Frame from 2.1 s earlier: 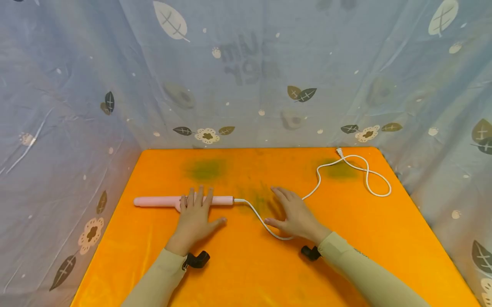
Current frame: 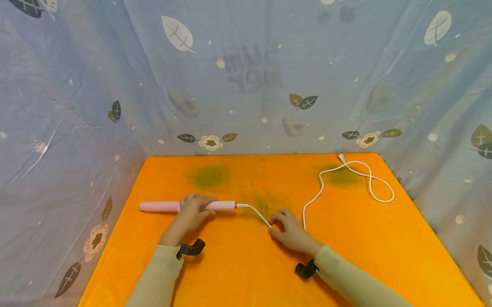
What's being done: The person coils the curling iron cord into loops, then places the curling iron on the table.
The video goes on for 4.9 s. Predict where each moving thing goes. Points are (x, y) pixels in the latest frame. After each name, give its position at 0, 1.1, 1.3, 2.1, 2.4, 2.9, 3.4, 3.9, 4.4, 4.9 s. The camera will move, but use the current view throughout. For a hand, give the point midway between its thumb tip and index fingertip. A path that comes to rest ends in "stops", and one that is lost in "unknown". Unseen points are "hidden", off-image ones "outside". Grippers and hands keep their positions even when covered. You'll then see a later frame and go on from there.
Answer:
pink curling iron with white cord: (190, 206) (209, 201) (213, 205) (218, 216) (219, 217) (216, 209) (208, 202) (202, 202) (208, 214) (210, 219)
left hand: (217, 207) (235, 196) (240, 200) (248, 217) (246, 219) (240, 209) (230, 197) (226, 193) (237, 211) (238, 221)
right hand: (270, 230) (266, 221) (261, 219) (259, 212) (264, 202) (265, 201) (261, 210) (263, 221) (258, 218) (263, 197)

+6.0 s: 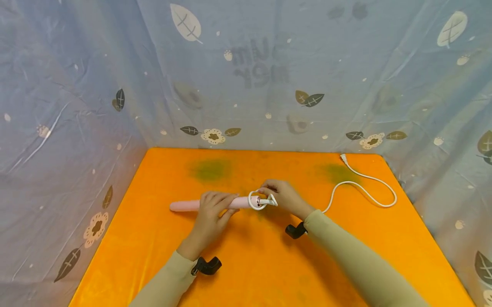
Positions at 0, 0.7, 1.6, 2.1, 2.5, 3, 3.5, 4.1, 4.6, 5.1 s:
pink curling iron with white cord: (216, 204) (209, 196) (210, 205) (212, 209) (214, 211) (212, 208) (212, 203) (210, 198) stops
left hand: (240, 206) (235, 190) (240, 204) (242, 209) (241, 212) (238, 211) (235, 203) (234, 195) (238, 193) (239, 195)
right hand: (261, 194) (253, 219) (257, 205) (262, 198) (267, 187) (264, 189) (260, 200) (254, 216) (261, 213) (262, 208)

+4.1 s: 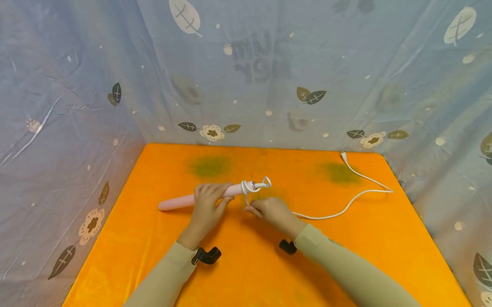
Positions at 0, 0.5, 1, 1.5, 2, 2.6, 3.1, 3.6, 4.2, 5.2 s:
pink curling iron with white cord: (208, 196) (209, 196) (209, 198) (210, 201) (211, 206) (211, 207) (213, 207) (210, 196) (208, 186) (205, 199)
left hand: (233, 193) (237, 191) (238, 193) (240, 198) (241, 205) (236, 209) (238, 210) (230, 194) (227, 175) (234, 195)
right hand: (252, 215) (260, 211) (261, 207) (258, 201) (260, 191) (261, 185) (256, 189) (263, 190) (253, 219) (251, 215)

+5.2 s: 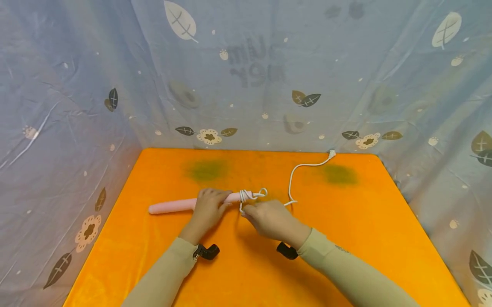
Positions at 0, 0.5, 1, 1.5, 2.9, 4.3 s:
pink curling iron with white cord: (203, 202) (207, 211) (211, 218) (213, 218) (208, 198) (211, 213)
left hand: (232, 198) (236, 211) (241, 222) (243, 223) (234, 192) (241, 214)
right hand: (249, 218) (251, 204) (255, 196) (256, 192) (249, 221) (250, 196)

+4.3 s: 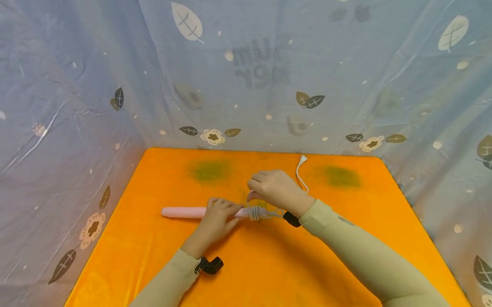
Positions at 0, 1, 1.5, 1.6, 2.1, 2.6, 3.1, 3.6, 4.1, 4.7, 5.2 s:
pink curling iron with white cord: (214, 212) (218, 217) (213, 209) (212, 208) (204, 203) (206, 208) (207, 214) (208, 216) (210, 220) (212, 223) (215, 223)
left hand: (244, 215) (244, 222) (238, 210) (237, 208) (231, 196) (234, 202) (237, 212) (240, 215) (241, 223) (244, 226) (244, 229)
right hand: (253, 196) (260, 197) (261, 205) (261, 207) (256, 223) (255, 232) (251, 219) (249, 214) (249, 211) (254, 203) (259, 201)

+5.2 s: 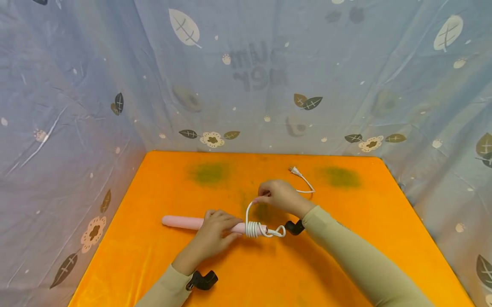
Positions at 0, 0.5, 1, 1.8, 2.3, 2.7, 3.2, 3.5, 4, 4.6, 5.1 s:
pink curling iron with white cord: (214, 225) (213, 216) (211, 208) (207, 211) (207, 214) (209, 217) (211, 226) (211, 227) (210, 223) (208, 212) (204, 210)
left hand: (244, 231) (240, 216) (237, 204) (235, 206) (237, 212) (238, 217) (240, 229) (240, 231) (237, 224) (233, 208) (231, 205)
right hand: (258, 203) (255, 213) (251, 225) (247, 228) (253, 217) (254, 211) (251, 198) (251, 192) (250, 203) (248, 222) (248, 234)

